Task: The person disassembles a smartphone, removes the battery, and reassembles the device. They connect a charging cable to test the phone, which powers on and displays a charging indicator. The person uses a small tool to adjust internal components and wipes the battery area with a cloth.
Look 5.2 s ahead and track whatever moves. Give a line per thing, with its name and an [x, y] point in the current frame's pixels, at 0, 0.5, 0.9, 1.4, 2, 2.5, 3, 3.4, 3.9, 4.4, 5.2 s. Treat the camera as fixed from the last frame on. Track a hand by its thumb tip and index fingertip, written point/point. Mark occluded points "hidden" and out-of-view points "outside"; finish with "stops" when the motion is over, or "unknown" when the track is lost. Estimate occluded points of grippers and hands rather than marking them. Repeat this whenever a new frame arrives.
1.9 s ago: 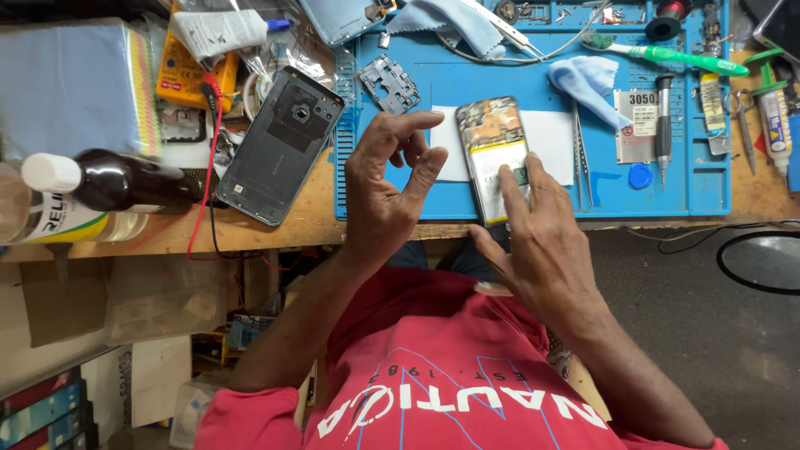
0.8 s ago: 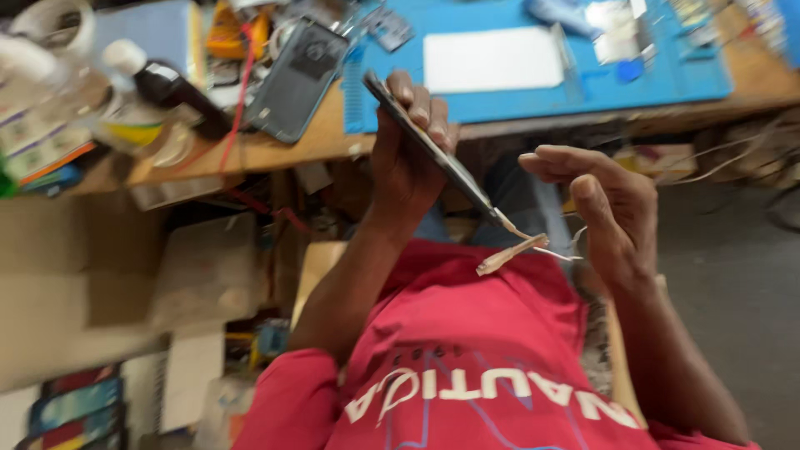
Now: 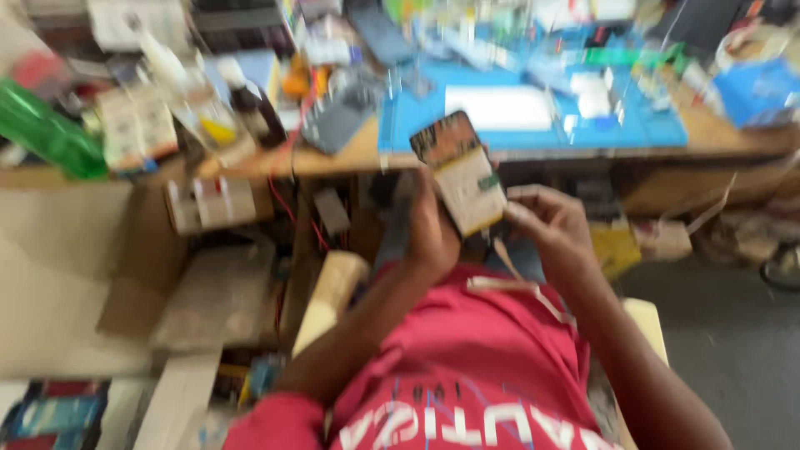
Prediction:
smartphone without back cover: [461, 177] [487, 202] [491, 206] [493, 207] [491, 207] [466, 193] [462, 208] stops
white charging cable: [525, 286] [523, 307] [520, 308] [517, 309] [522, 311] [498, 295] [522, 295] [522, 300] [513, 294] stops
left hand: [422, 171]/[464, 144] [487, 205]/[492, 184] [493, 207]/[498, 189] [496, 207]/[500, 194] [495, 207]/[498, 187] [426, 173]/[444, 149] [448, 187]/[439, 171] [459, 197]/[448, 174] [465, 198]/[453, 174] [464, 196]/[452, 175] [457, 185]/[451, 172]
right hand: [509, 210]/[503, 198] [507, 175]/[501, 163] [505, 181]/[502, 171] [494, 187]/[499, 172] [515, 176]/[503, 164] [484, 243]/[481, 187] [500, 210]/[485, 203] [493, 220]/[490, 214] [496, 215]/[490, 210] stops

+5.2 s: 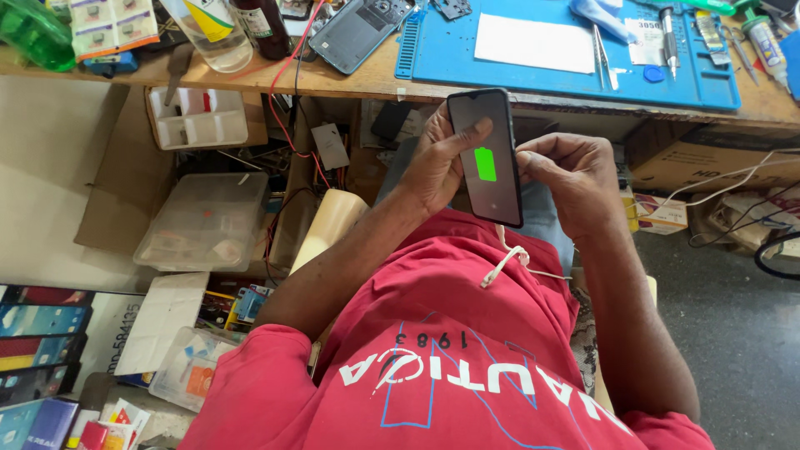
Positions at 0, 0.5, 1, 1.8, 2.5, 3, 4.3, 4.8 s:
smartphone without back cover: [486, 157] [489, 156] [487, 158] [486, 158] [486, 159] [486, 158] [531, 136] [526, 138]
white charging cable: [519, 252] [516, 253] [516, 252] [516, 251] [515, 250] [512, 250] [667, 171] [659, 169]
left hand: [484, 123]/[479, 108] [501, 143]/[488, 109] [503, 142]/[489, 110] [501, 144]/[486, 114] [501, 146]/[488, 116] [501, 146]/[487, 115] [496, 153]/[487, 122] [489, 159]/[487, 151]
right hand: [523, 158]/[518, 153] [531, 154]/[526, 151] [528, 158]/[523, 152] [524, 160]/[521, 155] [526, 162]/[520, 154] [526, 160]/[521, 155] [551, 159]/[550, 145] [544, 165]/[541, 150]

